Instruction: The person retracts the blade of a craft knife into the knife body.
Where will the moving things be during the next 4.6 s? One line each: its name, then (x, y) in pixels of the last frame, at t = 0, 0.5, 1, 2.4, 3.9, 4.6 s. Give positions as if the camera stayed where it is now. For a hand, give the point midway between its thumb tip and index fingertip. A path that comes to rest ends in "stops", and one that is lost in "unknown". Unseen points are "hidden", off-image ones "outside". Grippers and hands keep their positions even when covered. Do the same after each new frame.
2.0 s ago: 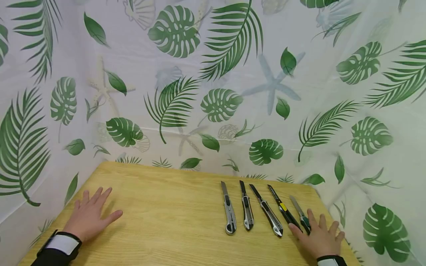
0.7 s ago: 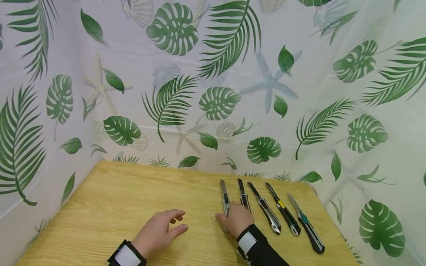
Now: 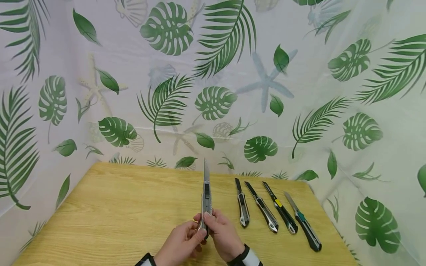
grey metal craft knife: (207, 207) (212, 216) (213, 222) (210, 225) (206, 221) (200, 213)
left hand: (213, 221) (214, 233) (215, 238) (216, 240) (215, 235) (212, 226)
right hand: (211, 204) (217, 193) (219, 195) (214, 198) (208, 199) (204, 204)

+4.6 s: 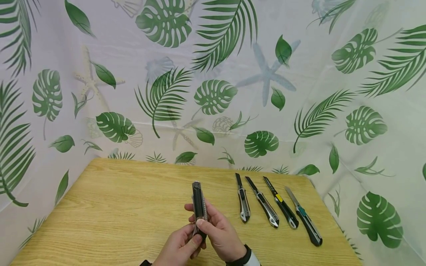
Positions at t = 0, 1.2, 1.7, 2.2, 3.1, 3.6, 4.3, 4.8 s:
grey metal craft knife: (200, 210) (198, 216) (146, 185) (130, 184) (126, 190) stops
black and silver craft knife: (244, 203) (244, 203) (244, 203) (244, 203) (235, 204) (211, 206) (214, 216) (213, 216)
left hand: (212, 222) (201, 219) (158, 192) (142, 191) (188, 191) (217, 211) (217, 218) (216, 219)
right hand: (204, 201) (203, 206) (211, 209) (242, 197) (239, 200) (215, 197) (220, 189) (219, 190)

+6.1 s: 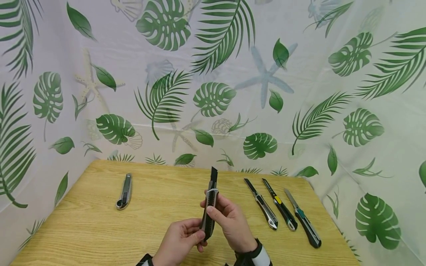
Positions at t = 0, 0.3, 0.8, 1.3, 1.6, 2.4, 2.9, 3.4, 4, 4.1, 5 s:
black and silver craft knife: (210, 212) (208, 210) (207, 209) (206, 210) (198, 213) (154, 183) (152, 185) (150, 189) stops
black and silver craft knife: (265, 210) (265, 210) (265, 210) (265, 210) (265, 210) (265, 210) (265, 210) (265, 210) (255, 207) (249, 207) (200, 212)
left hand: (214, 218) (214, 216) (211, 216) (206, 212) (205, 216) (167, 190) (166, 190) (190, 198) (205, 218) (207, 220) (213, 226)
right hand: (213, 192) (212, 195) (210, 199) (212, 197) (206, 202) (220, 210) (222, 209) (264, 193) (258, 204) (249, 202) (210, 197)

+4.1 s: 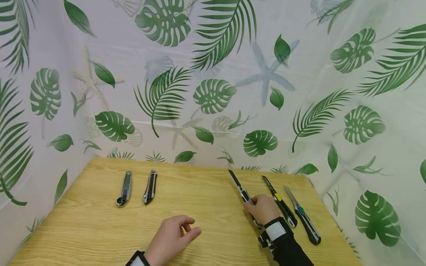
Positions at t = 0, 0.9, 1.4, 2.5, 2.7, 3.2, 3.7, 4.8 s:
black and silver craft knife: (250, 205) (203, 212) (208, 213) (205, 213) (204, 211) (202, 208) (202, 208) (178, 185)
left hand: (207, 218) (214, 224) (214, 224) (214, 223) (214, 223) (212, 222) (209, 220) (189, 193)
right hand: (249, 200) (210, 195) (217, 189) (209, 193) (208, 194) (207, 197) (206, 197) (208, 203)

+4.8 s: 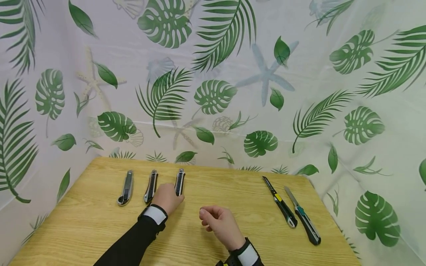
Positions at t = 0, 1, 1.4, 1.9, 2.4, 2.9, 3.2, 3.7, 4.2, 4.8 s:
black craft knife with yellow slider: (283, 207) (283, 207) (283, 207) (265, 201) (201, 208) (200, 210) (205, 212) (205, 214) (205, 213) (194, 207)
left hand: (190, 192) (193, 199) (203, 222) (207, 227) (214, 218) (213, 222) (215, 225) (215, 227) (215, 227) (210, 220)
right hand: (208, 202) (247, 194) (282, 192) (271, 201) (214, 200) (212, 196) (213, 195) (215, 193) (214, 193) (204, 198)

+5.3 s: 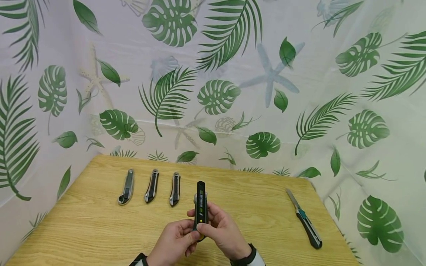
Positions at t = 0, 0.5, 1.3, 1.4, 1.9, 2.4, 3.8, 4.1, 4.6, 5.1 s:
black craft knife with yellow slider: (201, 211) (201, 211) (198, 210) (199, 209) (200, 190) (199, 188) (199, 191) stops
black craft knife with teal slider: (308, 226) (308, 226) (308, 226) (308, 226) (308, 226) (308, 226) (293, 224) (245, 223) (199, 218) (206, 218)
left hand: (210, 222) (208, 220) (208, 222) (208, 223) (211, 227) (212, 229) (220, 250) (221, 233) (214, 219) (214, 222)
right hand: (204, 204) (206, 202) (202, 207) (203, 205) (207, 190) (207, 190) (285, 214) (244, 207) (208, 200) (214, 195)

